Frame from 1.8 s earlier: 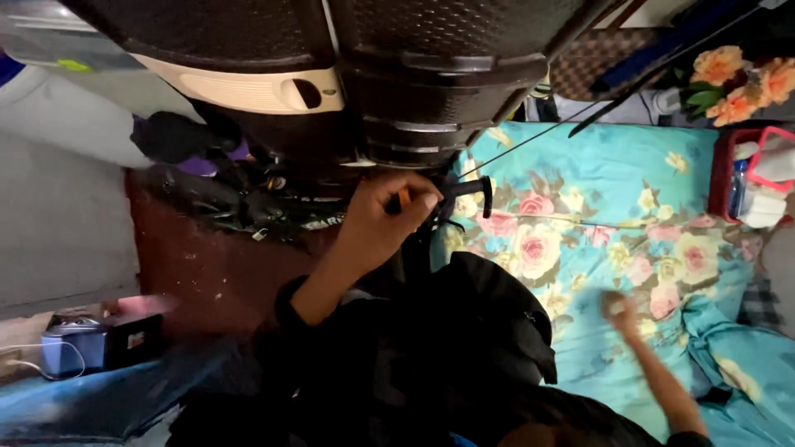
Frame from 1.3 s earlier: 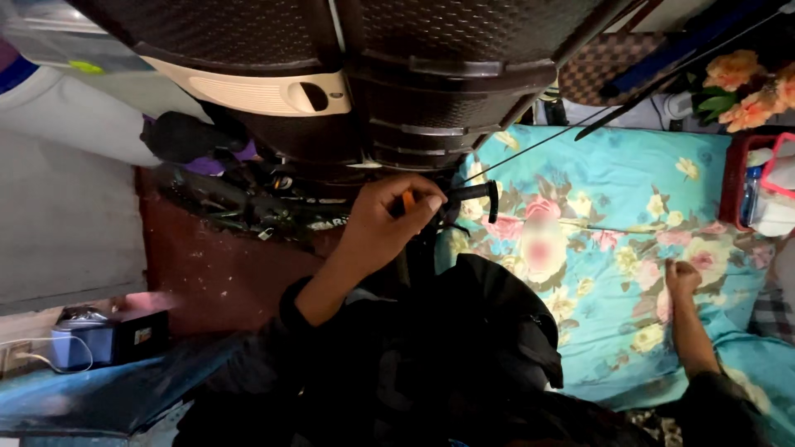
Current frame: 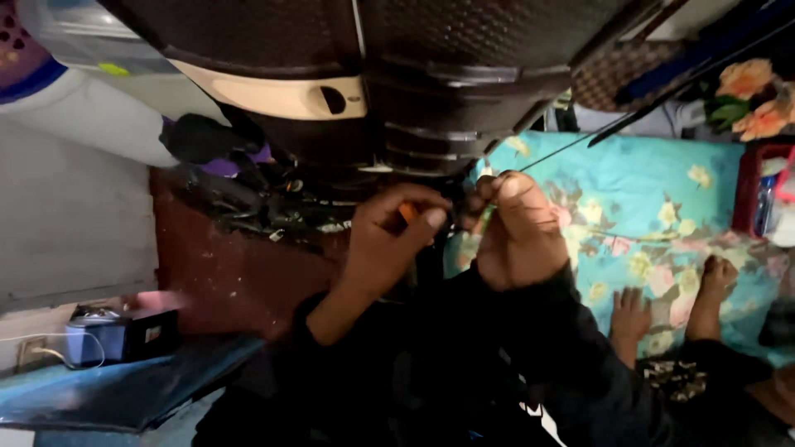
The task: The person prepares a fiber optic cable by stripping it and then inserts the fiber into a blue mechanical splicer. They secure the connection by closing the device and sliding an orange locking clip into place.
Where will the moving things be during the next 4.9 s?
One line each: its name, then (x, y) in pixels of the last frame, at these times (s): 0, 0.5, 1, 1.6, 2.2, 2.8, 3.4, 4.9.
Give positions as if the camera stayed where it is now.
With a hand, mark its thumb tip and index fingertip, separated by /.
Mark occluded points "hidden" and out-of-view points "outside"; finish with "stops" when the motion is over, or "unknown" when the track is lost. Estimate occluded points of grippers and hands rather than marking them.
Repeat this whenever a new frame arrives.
green fiber connector: (484, 219) (460, 208) (473, 207) (472, 207) (471, 226) (468, 227) (485, 234) (477, 252)
clear plastic wrapper: (478, 231) (452, 212) (469, 207) (470, 208) (468, 226) (470, 229) (487, 238) (490, 209)
orange plastic stripping guide: (407, 212) (415, 215) (420, 202) hidden hidden (451, 220) (455, 224) (451, 212)
thin black fiber optic cable: (540, 160) (527, 164) (521, 172) (512, 160) (517, 170) (515, 162) (516, 172) (535, 193)
left hand: (438, 214)/(443, 205) (453, 225)/(447, 207) (456, 218)/(453, 197) (453, 212)/(451, 205) (457, 226)/(456, 217) (459, 229)/(446, 216) (464, 237)/(455, 230) (466, 204)/(468, 208)
right hand: (514, 193)/(506, 192) (505, 195)/(494, 187) (504, 221)/(507, 210) (513, 223)/(503, 214) (498, 240)/(494, 226) (495, 236)/(488, 233) (509, 247)/(511, 241) (500, 264)/(494, 246)

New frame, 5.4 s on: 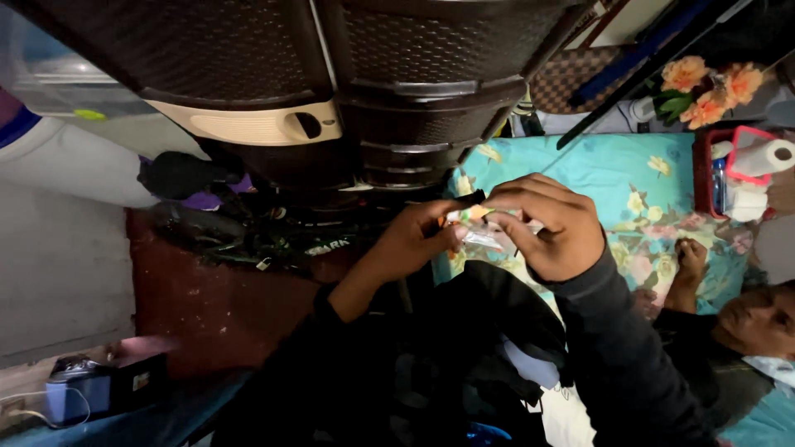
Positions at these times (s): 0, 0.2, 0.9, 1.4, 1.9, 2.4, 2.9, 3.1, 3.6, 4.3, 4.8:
green fiber connector: (470, 214) (466, 216) (451, 210) (432, 178) (436, 169) (443, 168) (444, 170) (445, 164) (451, 159) (439, 154) (438, 168)
clear plastic wrapper: (487, 238) (479, 231) (481, 228) (476, 234) (473, 249) (467, 250) (463, 249) (462, 252) (461, 241) (457, 240) (468, 247)
orange plastic stripping guide: (442, 221) (439, 220) (443, 215) (446, 211) (435, 212) (423, 193) (421, 195) (422, 192) (426, 189) (435, 196) (450, 212)
thin black fiber optic cable: (547, 165) (530, 178) (509, 185) (507, 185) (501, 176) (494, 172) (490, 168) (487, 167) (490, 171) (498, 173) (517, 184)
left hand: (463, 230)/(474, 214) (466, 232)/(470, 213) (443, 215)/(458, 211) (431, 183)/(443, 190) (440, 174)/(447, 170) (446, 174)/(450, 164) (447, 178)/(449, 166) (451, 173)/(454, 159) (454, 169)/(451, 157) (445, 163)/(446, 153) (443, 176)/(448, 173)
right hand: (497, 221)/(492, 202) (489, 225)/(490, 210) (496, 238)/(497, 222) (499, 246)/(506, 233) (488, 262)/(478, 247) (484, 253)/(467, 238) (475, 247)/(466, 237) (470, 251)/(468, 242) (472, 247)/(467, 239) (475, 245)/(471, 239) (538, 246)/(529, 235)

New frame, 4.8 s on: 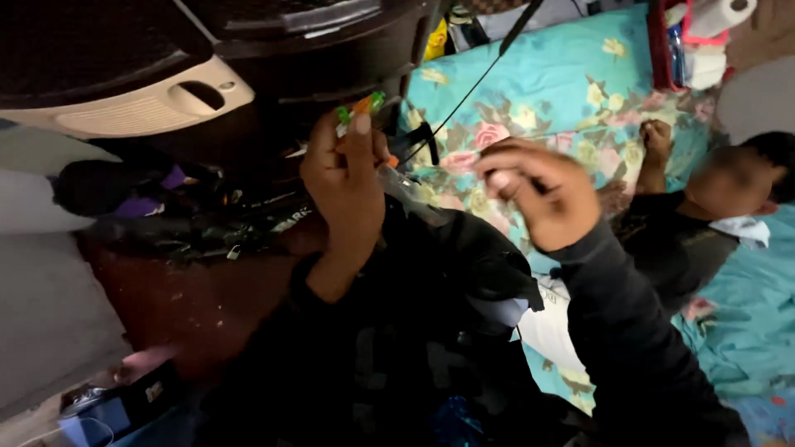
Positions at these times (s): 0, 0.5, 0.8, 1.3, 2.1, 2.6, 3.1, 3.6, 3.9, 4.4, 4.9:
green fiber connector: (359, 109) (375, 114) (385, 125) (390, 128) (398, 184) (361, 182) (316, 156) (312, 149) (320, 154) (337, 174) (347, 147)
clear plastic wrapper: (415, 196) (552, 279) (523, 268) hidden hidden hidden hidden hidden hidden hidden hidden
orange plastic stripping guide: (386, 160) (400, 164) (406, 173) (408, 175) (396, 211) (377, 223) (342, 184) (326, 176) (321, 175) (332, 187) (339, 162)
small orange connector cap: hidden hidden hidden hidden hidden (405, 151) (419, 123) (399, 130) (416, 117) (419, 110) (410, 108)
thin black fiber optic cable: (457, 109) (475, 105) (496, 105) (486, 105) (456, 116) (473, 113) (386, 141) (465, 97) (487, 92) (492, 79) (476, 84)
left hand: (364, 118)/(375, 112) (380, 125)/(387, 109) (381, 135)/(394, 153) (388, 138)/(395, 114) (393, 192)/(405, 185) (346, 186)/(379, 184) (323, 155)/(360, 150) (308, 159)/(321, 140) (311, 158)/(328, 137) (341, 150)/(354, 144) (376, 138)/(377, 133)
right hand: (494, 179)/(482, 167) (560, 279)/(559, 271) (533, 269)/(538, 259) (495, 246)/(516, 232) (462, 155)/(442, 163) (380, 162)/(374, 161) (394, 123)/(392, 125) (378, 135)/(378, 138) (397, 118)/(393, 123) (395, 115)/(390, 120) (388, 113)/(383, 116)

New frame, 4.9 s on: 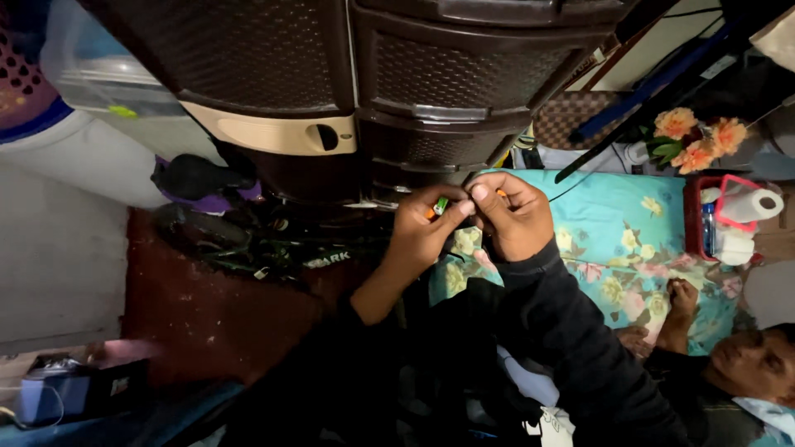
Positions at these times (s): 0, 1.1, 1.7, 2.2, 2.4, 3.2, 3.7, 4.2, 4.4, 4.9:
green fiber connector: (441, 205) (450, 231) (462, 243) (466, 243) (466, 243) (465, 245) stops
small orange connector cap: (501, 194) (509, 239) (510, 231) (512, 233) (512, 233) stops
thin black fiber optic cable: (562, 194) (542, 211) (553, 203) (546, 205) (558, 205) (559, 204) (552, 200) (549, 199) (542, 199) (542, 198)
left hand: (468, 206)/(469, 202) (483, 236)/(486, 229) (492, 244)/(493, 230) (497, 243)/(496, 232) (496, 243)/(497, 231) (495, 245)/(496, 234) (489, 242)/(489, 231) stops
right hand: (483, 191)/(475, 192) (517, 244)/(504, 235) (517, 239)/(510, 227) (521, 240)/(512, 231) (519, 242)/(511, 231) (514, 245)/(509, 231) (511, 244)/(504, 227) stops

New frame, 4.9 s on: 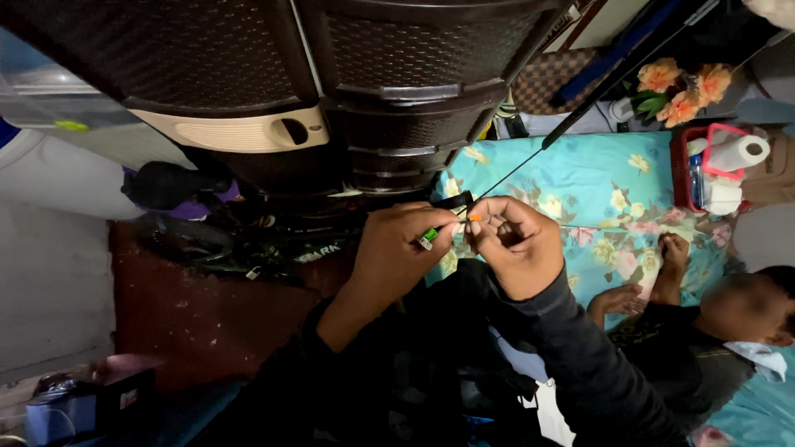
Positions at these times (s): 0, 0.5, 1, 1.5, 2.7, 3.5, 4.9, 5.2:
green fiber connector: (427, 237) (427, 242) (430, 247) (431, 248) (430, 231) (431, 237) (431, 229) (447, 240)
small orange connector cap: (475, 217) (474, 221) (476, 222) (478, 226) (483, 209) (483, 213) (486, 228) (497, 224)
thin black fiber optic cable: (504, 179) (505, 181) (503, 174) (501, 171) (544, 177) (542, 176) (555, 182) (541, 179)
left hand: (454, 229)/(456, 217) (455, 231)/(456, 221) (457, 233)/(458, 222) (460, 236)/(460, 225) (464, 222)/(465, 215) (464, 227)/(464, 217) (470, 238)/(473, 238) (482, 238)/(481, 232)
right hand: (477, 228)/(471, 219) (479, 228)/(473, 216) (480, 232)/(474, 219) (478, 234)/(476, 226) (486, 214)/(477, 211) (484, 218)/(477, 214) (490, 235)/(485, 227) (496, 231)/(494, 225)

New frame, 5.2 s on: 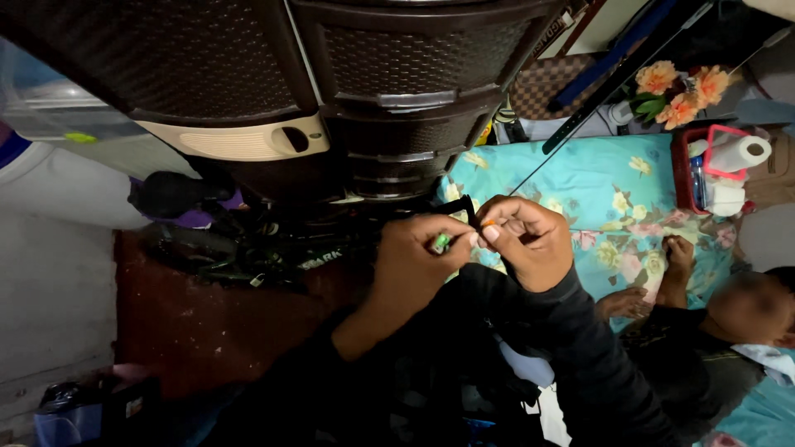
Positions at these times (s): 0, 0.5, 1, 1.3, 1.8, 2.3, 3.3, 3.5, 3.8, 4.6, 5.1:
green fiber connector: (440, 242) (455, 251) (446, 247) (445, 248) (450, 256) (452, 262) (461, 264) (462, 265) (465, 267) (416, 220) (421, 216)
small orange connector cap: (488, 223) (485, 221) (483, 219) (484, 221) (486, 225) (489, 229) (492, 227) (492, 227) (468, 212) (409, 176) (405, 178)
thin black fiber optic cable: (529, 176) (517, 177) (526, 179) (528, 176) (525, 181) (521, 181) (513, 183) (510, 182) (501, 175) (531, 175) (489, 189)
left hand: (474, 238)/(472, 232) (479, 235)/(474, 226) (473, 235)/(466, 227) (473, 236)/(466, 227) (475, 239)/(468, 230) (479, 245)/(473, 236) (482, 246)/(475, 238) (484, 246)/(477, 240) (481, 245)/(475, 243) (414, 198)/(418, 194) (409, 192)/(417, 187)
right hand: (487, 230)/(485, 225) (493, 220)/(488, 217) (492, 222)/(482, 216) (486, 221)/(480, 219) (493, 221)/(478, 220) (494, 231)/(488, 222) (515, 221)/(488, 214) (511, 230)/(490, 221) (493, 231)/(486, 229) (452, 229)/(451, 209) (424, 245)/(433, 224)

